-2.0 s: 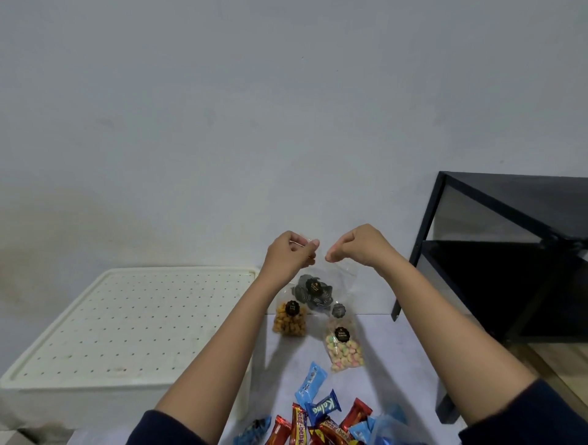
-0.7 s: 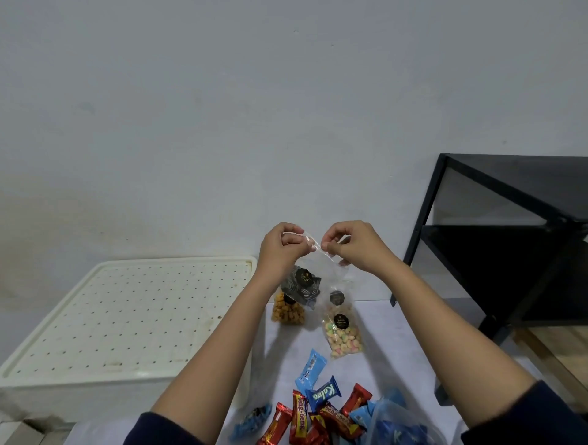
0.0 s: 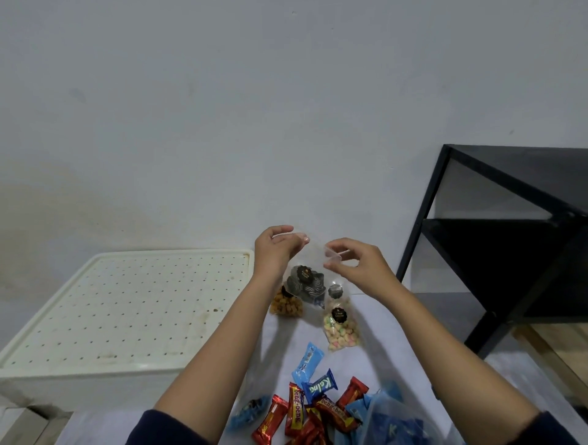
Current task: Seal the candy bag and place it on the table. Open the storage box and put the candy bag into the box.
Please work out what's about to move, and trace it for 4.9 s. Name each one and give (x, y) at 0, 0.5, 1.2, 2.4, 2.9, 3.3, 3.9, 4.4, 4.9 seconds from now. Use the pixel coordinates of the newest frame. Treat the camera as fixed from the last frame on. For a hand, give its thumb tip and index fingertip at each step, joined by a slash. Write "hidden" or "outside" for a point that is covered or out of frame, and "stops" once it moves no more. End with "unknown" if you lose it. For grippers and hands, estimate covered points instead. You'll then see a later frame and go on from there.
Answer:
clear bag of dark candies: (307, 277) (312, 307) (294, 311) stops
white perforated lid: (133, 308) (133, 308) (133, 308) (133, 308) (144, 307) (139, 297) outside outside outside
left hand: (305, 239)/(294, 228) (322, 301)/(287, 261) (292, 303)/(267, 274) (26, 346)/(2, 316) (38, 356)/(22, 326) (24, 346)/(4, 310) outside outside outside
right hand: (322, 262)/(324, 249) (325, 273)/(321, 271) (310, 283)/(308, 273) (217, 342)/(237, 317) (212, 342)/(238, 311) (207, 342)/(236, 310) outside outside outside

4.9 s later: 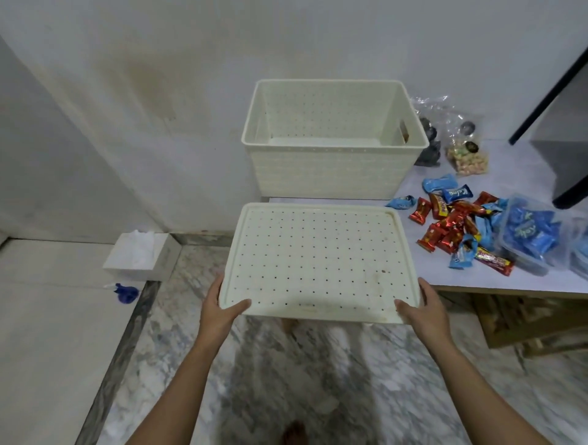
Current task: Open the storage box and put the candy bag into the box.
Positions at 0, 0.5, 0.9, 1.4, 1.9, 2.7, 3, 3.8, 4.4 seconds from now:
clear bag of dark candies: (430, 147) (430, 147) (430, 147) (430, 147) (430, 147) (422, 152) (421, 153) (444, 133) (433, 64)
clear bag of orange snacks: (425, 125) (425, 125) (425, 125) (425, 125) (425, 125) (424, 124) (420, 129) (464, 124) (516, 43)
white perforated lid: (320, 260) (320, 252) (321, 253) (350, 175) stops
left hand: (252, 301)/(230, 273) (254, 290)/(238, 266) (266, 282)/(235, 266) (358, 239)/(349, 218) (467, 111)/(451, 99) (418, 117)/(406, 121) (413, 123)/(410, 120) (448, 94)/(450, 90) outside
right hand: (395, 301)/(407, 281) (391, 293)/(408, 280) (391, 292)/(412, 275) (438, 251)/(441, 240) (495, 114)/(489, 109) (456, 92)/(457, 106) (453, 99)/(445, 108) (476, 91)/(475, 89) outside

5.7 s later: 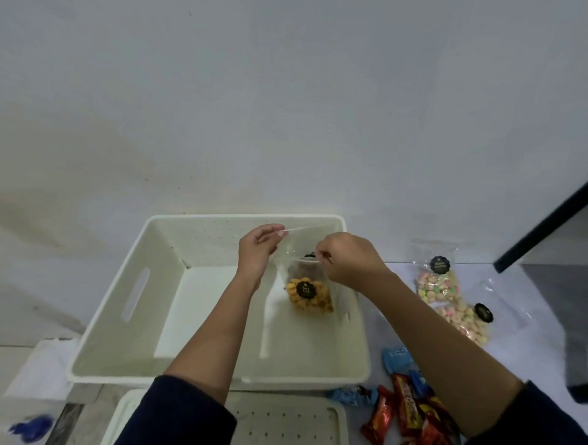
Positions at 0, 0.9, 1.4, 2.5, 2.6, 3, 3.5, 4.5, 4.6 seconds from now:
clear bag of orange snacks: (309, 292) (308, 283) stops
clear bag of pastel candies: (438, 279) (438, 279) (438, 279) (457, 280) (457, 277) (429, 253) (244, 281) (306, 301) (305, 301)
clear bag of pastel candies: (471, 320) (471, 320) (471, 320) (490, 315) (509, 316) (531, 304) (296, 319) (308, 328) (309, 328)
left hand: (284, 233)/(284, 228) (271, 222)/(274, 215) (404, 215)/(420, 206) (446, 246)/(448, 249) (452, 244)/(456, 247) (424, 186)/(431, 188) (247, 222)/(251, 222) (287, 263)/(289, 262) (287, 262)/(289, 261)
right hand: (330, 256)/(325, 261) (332, 242)/(327, 244) (502, 250)/(489, 244) (532, 290)/(532, 291) (537, 287)/(536, 288) (572, 229)/(563, 228) (320, 274)/(316, 277) (331, 274)/(329, 276) (330, 274)/(330, 276)

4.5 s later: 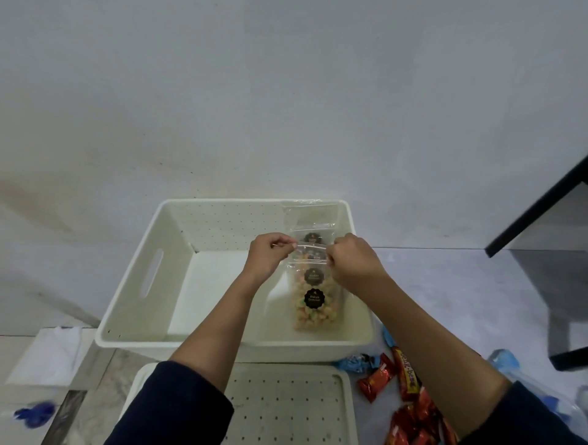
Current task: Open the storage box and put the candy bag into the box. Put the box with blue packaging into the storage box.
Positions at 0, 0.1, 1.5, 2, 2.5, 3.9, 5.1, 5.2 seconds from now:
clear tub of dark blue packets: (551, 402) (551, 402) (551, 402) (536, 442) (537, 441) outside (209, 309) (207, 305)
clear tub of light blue packets: outside outside outside outside outside outside (204, 262) (204, 261)
left hand: (295, 245)/(297, 243) (295, 244)/(296, 243) outside/(547, 397) outside/(513, 408) outside/(504, 407) outside/(527, 398) (210, 292)/(173, 212) (205, 287)/(176, 220)
right hand: (337, 253)/(334, 256) (337, 254)/(336, 256) outside outside outside outside (229, 285)/(257, 217) (224, 283)/(250, 225)

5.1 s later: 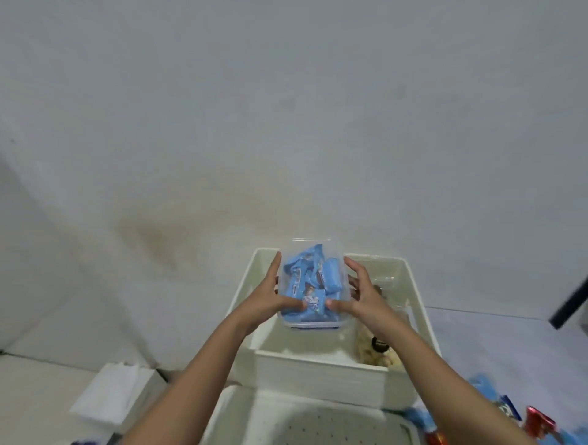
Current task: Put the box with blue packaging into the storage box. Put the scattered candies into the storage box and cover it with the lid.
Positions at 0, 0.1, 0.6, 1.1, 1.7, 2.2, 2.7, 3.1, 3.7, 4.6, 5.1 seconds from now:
clear tub of dark blue packets: (314, 317) (306, 324) (304, 337) (298, 343) (279, 337) (280, 336) (279, 337) (278, 335) (271, 320) stops
clear tub of light blue packets: (312, 283) (306, 290) (306, 305) (299, 309) (282, 304) (283, 302) (281, 304) (281, 303) (269, 300) stops
handful of red and blue candies: hidden hidden hidden hidden hidden hidden hidden hidden (548, 443) outside (574, 444)
left hand: (312, 307)/(283, 251) (299, 310)/(277, 260) (295, 318)/(285, 278) (296, 317)/(276, 281) (275, 309)/(278, 289) (274, 307)/(276, 284) (275, 308)/(276, 286) (282, 304)/(276, 286) (446, 318)/(447, 296) outside/(477, 408) outside/(491, 424)
right hand: (324, 305)/(342, 259) (313, 308)/(331, 268) (309, 321)/(331, 288) (301, 325)/(323, 293) (277, 314)/(302, 288) (280, 313)/(305, 289) (285, 317)/(303, 289) (288, 317)/(304, 289) (483, 314)/(488, 285) outside/(574, 436) (552, 432)/(573, 386)

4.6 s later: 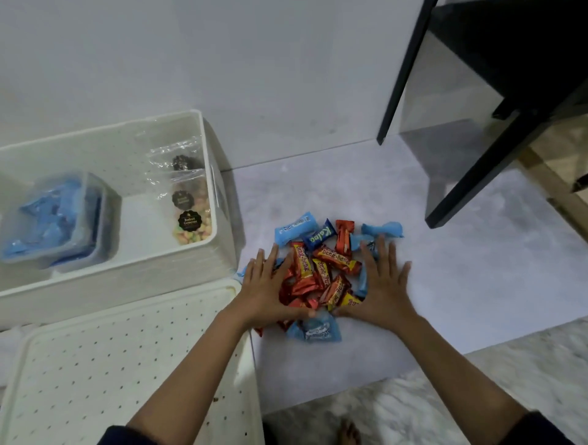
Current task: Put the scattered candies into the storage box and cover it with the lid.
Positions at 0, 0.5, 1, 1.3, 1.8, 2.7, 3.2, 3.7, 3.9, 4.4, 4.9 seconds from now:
light blue wrapped candy: (296, 228) (296, 228) (296, 228) (296, 228) (303, 192) (303, 180) (303, 180) (303, 180) (303, 180) (303, 180) hidden
dark blue Kalpa candy: (319, 236) (319, 236) (319, 236) (319, 236) (323, 218) (311, 192) (301, 187) stops
handful of blue and red candies: (308, 317) (306, 325) (302, 296) (312, 279) (315, 260) (307, 244) (302, 245) (296, 243) (292, 236) (301, 211) (151, 142)
handful of red and blue candies: (338, 260) (350, 249) (353, 254) (352, 255) (345, 230) (334, 211) (325, 201) (316, 201) (317, 194) (334, 171) (205, 100)
red wrapped candy: (344, 236) (344, 236) (344, 236) (344, 236) (344, 213) (332, 187) (337, 182) (327, 172) stops
red and yellow wrapped candy: (349, 301) (370, 285) (372, 302) (376, 305) (362, 281) (356, 258) (345, 248) stops
red and yellow wrapped candy: (321, 273) (321, 273) (321, 273) (328, 271) (330, 269) (322, 237) (320, 245) stops
left hand: (314, 314)/(291, 247) (319, 335)/(296, 257) (324, 316)/(289, 245) (333, 290)/(289, 228) (328, 275)/(308, 211) (324, 246)/(306, 211) (318, 244)/(300, 213) (312, 240)/(291, 214) (309, 232)/(285, 209) (323, 205)/(297, 177) (196, 132)/(143, 91)
right hand: (331, 312)/(365, 238) (348, 242)/(374, 194) (350, 277)/(350, 230) (346, 297)/(357, 229) (334, 280)/(352, 216) (336, 232)/(329, 211) (322, 219)/(321, 196) (314, 215)/(308, 199) (317, 211)/(307, 198) (333, 188)/(326, 167) (226, 129)/(208, 92)

